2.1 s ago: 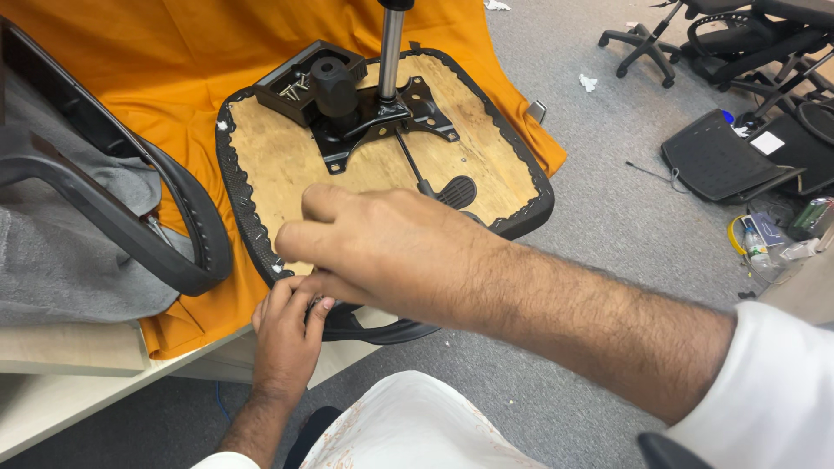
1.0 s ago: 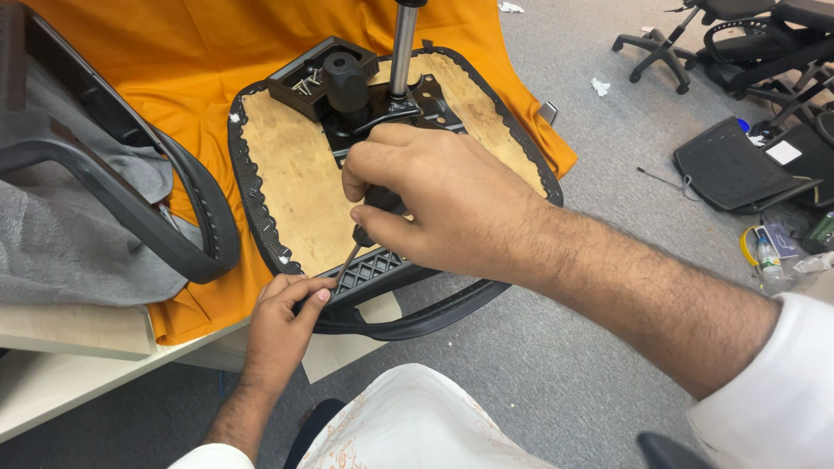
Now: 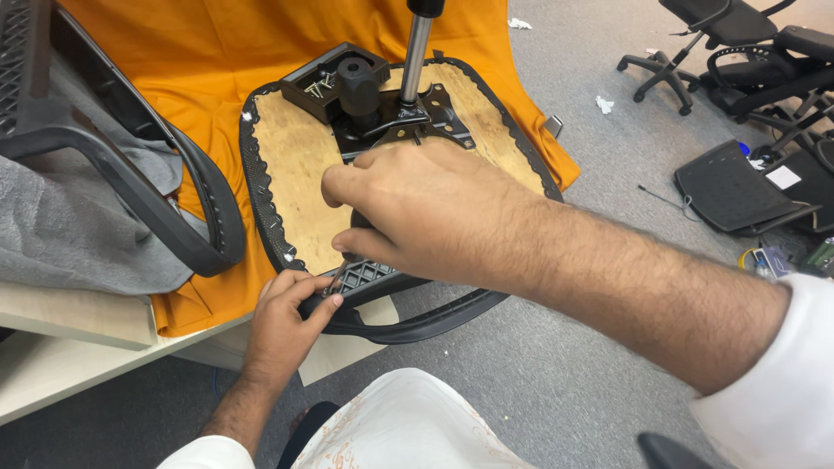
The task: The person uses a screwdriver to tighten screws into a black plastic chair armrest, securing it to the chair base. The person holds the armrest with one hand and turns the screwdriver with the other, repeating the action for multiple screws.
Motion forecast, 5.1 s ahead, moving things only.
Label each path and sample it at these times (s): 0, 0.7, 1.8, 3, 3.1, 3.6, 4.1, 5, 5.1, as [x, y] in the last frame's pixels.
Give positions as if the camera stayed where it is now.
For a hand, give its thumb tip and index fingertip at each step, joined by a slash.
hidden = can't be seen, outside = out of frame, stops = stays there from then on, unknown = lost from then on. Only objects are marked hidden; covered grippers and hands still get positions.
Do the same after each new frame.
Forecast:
black-handled screwdriver: [357, 240] [333, 246] [340, 229] hidden hidden [325, 240] [316, 242] [391, 200] [381, 213]
left hand: [336, 301]/[331, 283] [333, 291]/[329, 274] [339, 293]/[329, 277] [332, 291]/[319, 277] [329, 291]/[315, 278] [333, 289]/[325, 275] [329, 292]/[324, 284] [322, 292]/[312, 280] [316, 291]/[308, 275]
right hand: [353, 246]/[358, 209] [325, 272]/[282, 218] [334, 248]/[300, 198] [321, 281]/[313, 239] [317, 281]/[282, 237] [323, 249]/[267, 202] [299, 258]/[250, 203] [385, 212]/[370, 163] [388, 220]/[382, 175]

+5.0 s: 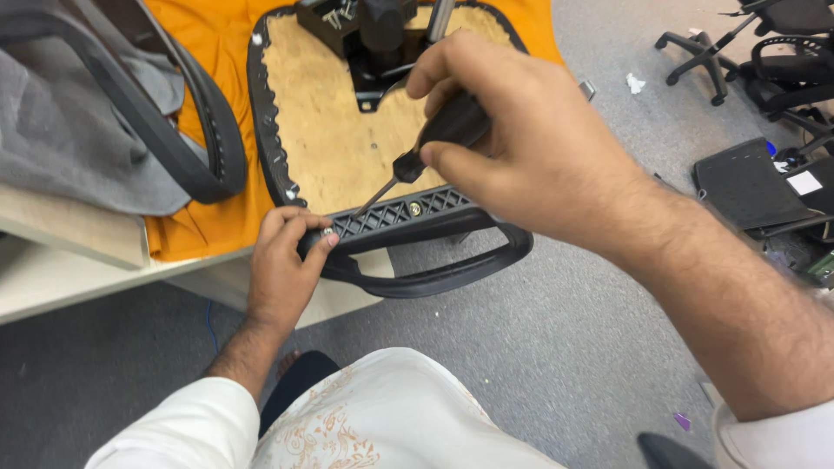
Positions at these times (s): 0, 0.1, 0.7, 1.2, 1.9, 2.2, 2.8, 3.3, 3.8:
black-handled screwdriver: [437, 141] [423, 155] [402, 168] [404, 169] [355, 199] [361, 227] [375, 240] [394, 203] [375, 219]
left hand: [334, 238]/[325, 224] [328, 236]/[322, 219] [340, 240]/[335, 223] [323, 222]/[306, 207] [321, 223]/[305, 209] [316, 222]/[305, 218] [328, 227]/[313, 223] [356, 243]/[356, 216] [353, 245]/[357, 233]
right hand: [428, 154]/[422, 92] [429, 164]/[431, 110] [414, 176]/[407, 140] [418, 184]/[412, 148] [375, 220]/[356, 189] [402, 249]/[385, 233] [429, 275]/[387, 234] [394, 196]/[409, 201] [405, 243]/[380, 212]

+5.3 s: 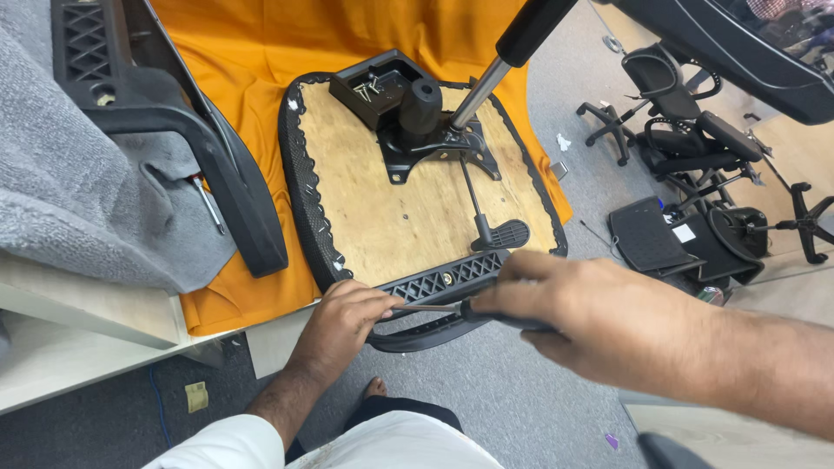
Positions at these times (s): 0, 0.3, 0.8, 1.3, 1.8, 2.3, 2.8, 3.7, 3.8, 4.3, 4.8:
black-handled screwdriver: [480, 311] [487, 310] [479, 314] [476, 309] [484, 313] [486, 314] [483, 307] [496, 310] [493, 307] [493, 291] [492, 303]
right hand: [519, 351]/[479, 311] [498, 330]/[479, 297] [511, 347]/[481, 295] [482, 336]/[475, 287] [505, 347]/[491, 305] [496, 336]/[480, 271] [503, 340]/[505, 295] [502, 338]/[495, 257] [497, 338]/[491, 259] [499, 313]/[484, 257] [499, 329]/[482, 267]

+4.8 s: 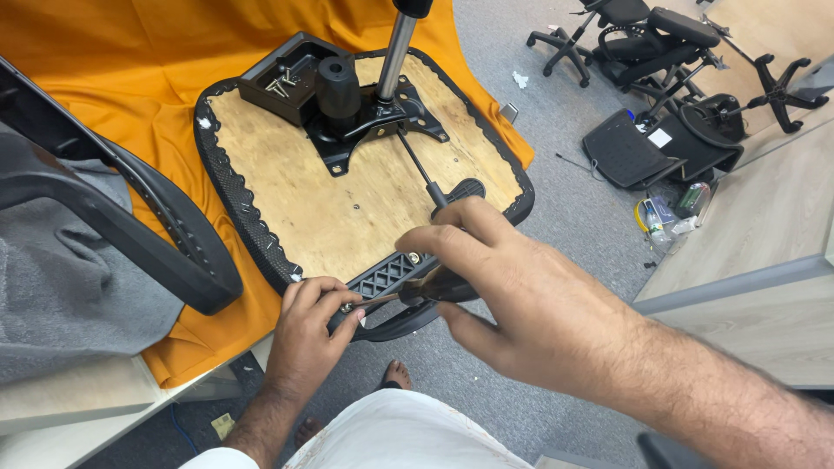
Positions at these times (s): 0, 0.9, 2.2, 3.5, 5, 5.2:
right hand: [438, 314]/[407, 255] [418, 303]/[397, 231] [429, 296]/[411, 230] [428, 300]/[408, 206] [440, 297]/[419, 228] [436, 285]/[424, 232]

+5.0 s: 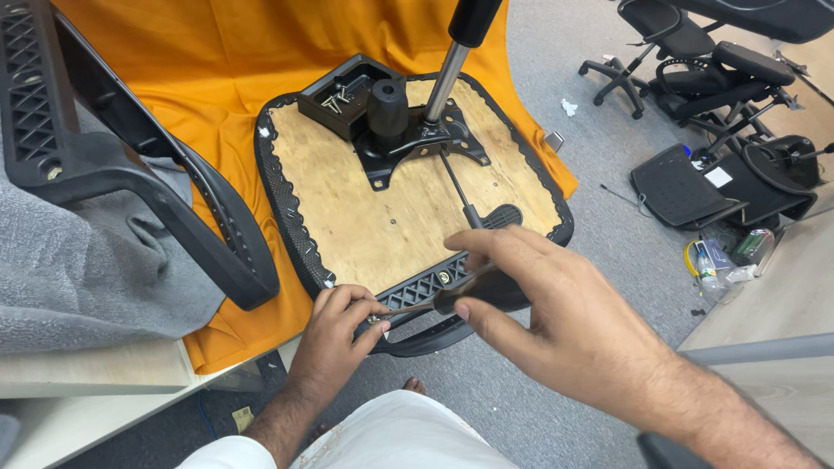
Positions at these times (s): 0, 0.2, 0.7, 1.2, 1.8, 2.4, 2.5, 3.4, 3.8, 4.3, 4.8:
black-handled screwdriver: [457, 296] [454, 294] [446, 291] [453, 291] [456, 292] [451, 288] stops
right hand: [461, 314]/[447, 244] [459, 302]/[452, 249] [453, 302]/[432, 257] [460, 300]/[453, 243] [461, 301]/[451, 233] [458, 300]/[440, 241] [453, 304]/[438, 234] [444, 301]/[433, 227] [444, 300]/[427, 219] [456, 284]/[440, 224] [456, 297]/[441, 220]

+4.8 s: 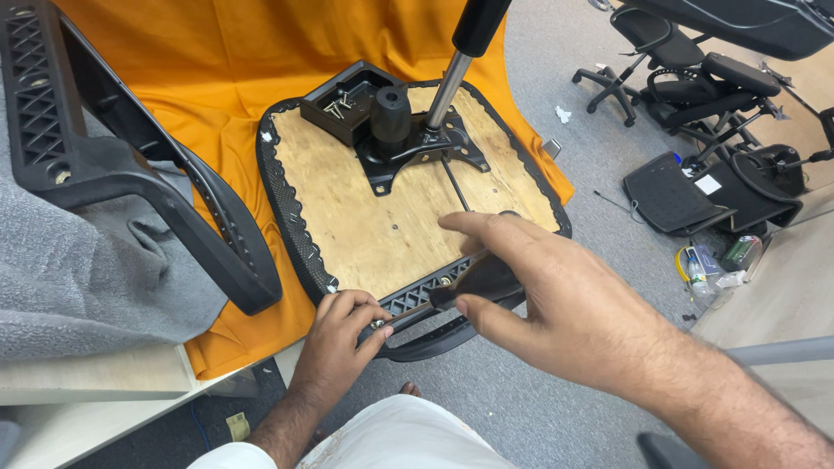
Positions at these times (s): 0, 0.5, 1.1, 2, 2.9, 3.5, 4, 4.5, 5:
right hand: [465, 303]/[451, 227] [474, 308]/[463, 230] [472, 297]/[451, 242] [475, 301]/[461, 242] [468, 294]/[462, 254] [470, 303]/[436, 232] [475, 298]/[450, 232] [457, 313]/[434, 223] [457, 318]/[438, 241]

